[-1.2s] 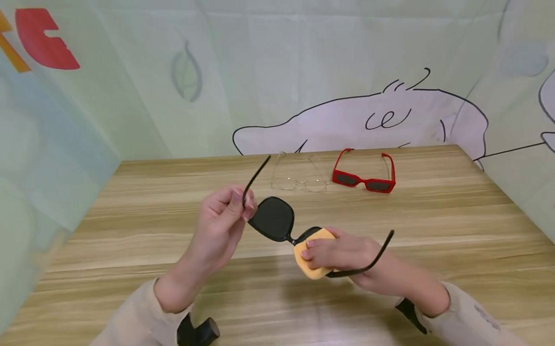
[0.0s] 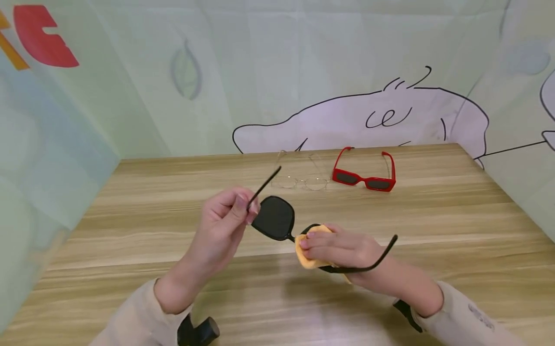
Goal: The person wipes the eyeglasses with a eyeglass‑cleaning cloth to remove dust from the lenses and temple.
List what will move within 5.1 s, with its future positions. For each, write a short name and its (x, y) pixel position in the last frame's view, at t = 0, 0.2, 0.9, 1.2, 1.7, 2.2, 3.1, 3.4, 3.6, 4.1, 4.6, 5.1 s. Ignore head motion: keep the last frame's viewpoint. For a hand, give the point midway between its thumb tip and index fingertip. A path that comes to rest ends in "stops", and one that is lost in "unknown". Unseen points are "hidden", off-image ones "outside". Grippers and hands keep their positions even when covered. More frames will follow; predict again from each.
black sunglasses: (292, 237) (291, 237) (285, 241) (293, 241) (285, 230) (290, 240) (277, 244) (274, 245) (277, 244) (291, 235) (293, 238) (294, 243)
orange cleaning cloth: (312, 247) (320, 244) (316, 257) (314, 247) (327, 238) (312, 248) (311, 266) (318, 269) (345, 264) (353, 229) (353, 229) (345, 229)
left hand: (240, 203) (238, 202) (233, 200) (243, 204) (229, 195) (239, 200) (231, 198) (235, 196) (237, 196) (247, 194) (251, 194) (252, 194)
right hand: (304, 257) (306, 246) (312, 267) (302, 255) (319, 248) (310, 258) (308, 279) (315, 270) (324, 243) (348, 209) (348, 230) (331, 232)

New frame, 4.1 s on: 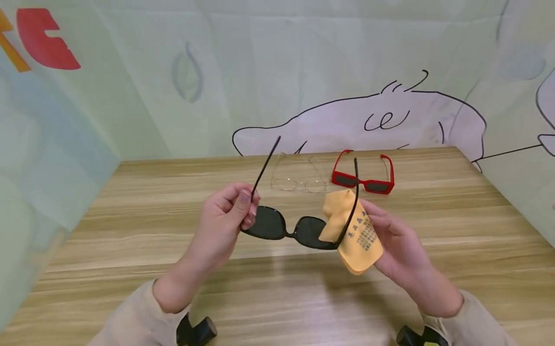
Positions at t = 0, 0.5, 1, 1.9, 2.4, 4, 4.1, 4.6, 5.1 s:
black sunglasses: (290, 235) (292, 238) (293, 243) (299, 248) (301, 254) (301, 259) (304, 263) (305, 278) (301, 264)
orange cleaning cloth: (352, 230) (351, 230) (344, 230) (350, 223) (357, 215) (377, 196) (382, 198) (408, 181) (363, 240)
left hand: (246, 194) (250, 194) (251, 194) (263, 207) (271, 218) (281, 233) (279, 229) (268, 221) (256, 212)
right hand: (347, 209) (346, 230) (330, 233) (335, 224) (339, 215) (365, 194) (368, 194) (396, 177) (352, 241)

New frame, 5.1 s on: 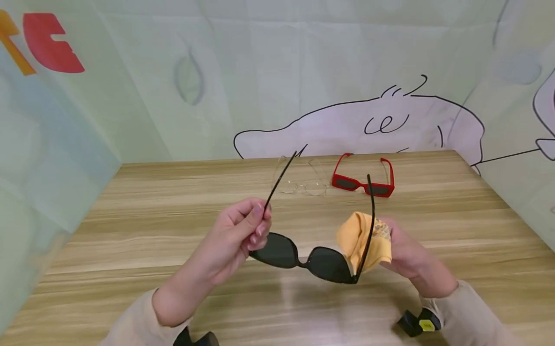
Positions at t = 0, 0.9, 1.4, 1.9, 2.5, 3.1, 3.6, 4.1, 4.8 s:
black sunglasses: (303, 264) (308, 287) (309, 284) (304, 248) (295, 212) (295, 217) (280, 222) (294, 225) (313, 251)
orange cleaning cloth: (364, 241) (382, 241) (383, 218) (439, 163) (310, 232) (330, 223) (346, 216) (352, 197) (342, 219)
left hand: (258, 213) (270, 224) (276, 231) (281, 219) (291, 230) (294, 238) (292, 250) (286, 243) (301, 247)
right hand: (353, 242) (369, 240) (373, 211) (420, 159) (291, 229) (311, 216) (329, 202) (332, 192) (325, 210)

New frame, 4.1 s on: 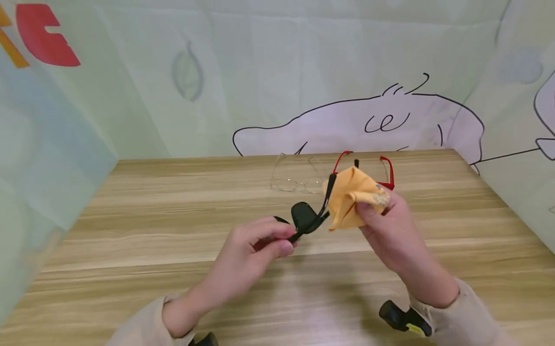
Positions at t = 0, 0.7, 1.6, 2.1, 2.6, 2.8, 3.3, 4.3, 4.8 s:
black sunglasses: (295, 225) (314, 251) (278, 220) (259, 193) (246, 209) (254, 214) (290, 236) (286, 237) (286, 237)
orange cleaning cloth: (355, 197) (345, 219) (393, 187) (395, 193) (396, 194) (396, 196) (397, 196) (399, 198) (394, 200)
left hand: (287, 243) (303, 247) (288, 241) (259, 233) (244, 243) (252, 252) (257, 278) (245, 239) (251, 180)
right hand: (335, 191) (327, 210) (374, 170) (376, 177) (375, 180) (376, 181) (378, 181) (381, 184) (380, 189)

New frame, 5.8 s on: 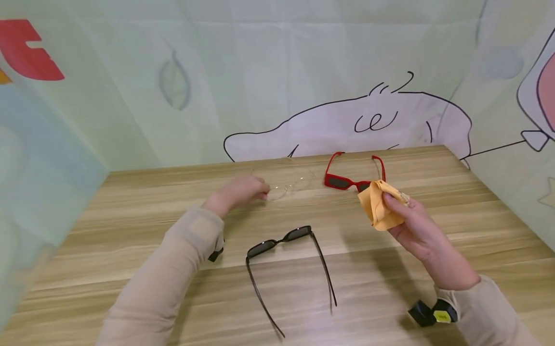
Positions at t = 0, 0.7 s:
thin gold-framed clear eyeglasses: (289, 185) (289, 170)
left hand: (256, 198) (253, 176)

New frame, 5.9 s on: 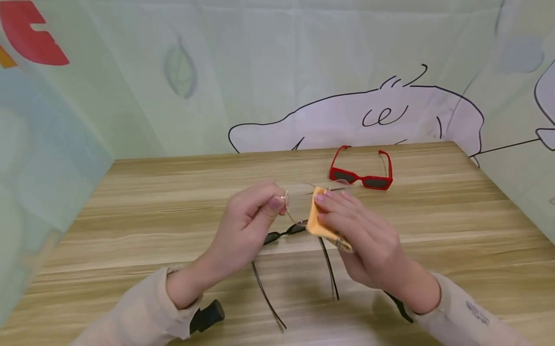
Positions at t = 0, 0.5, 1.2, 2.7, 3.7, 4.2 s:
orange cleaning cloth: (323, 217) (309, 223) (318, 235) (332, 244) (335, 241) (341, 237)
thin gold-framed clear eyeglasses: (321, 191) (318, 194) (315, 198) (311, 203) (316, 222) (306, 212)
left hand: (275, 206) (288, 210) (267, 202) (263, 206) (270, 221) (256, 206)
right hand: (315, 222) (299, 228) (310, 236) (321, 245) (326, 240) (329, 234)

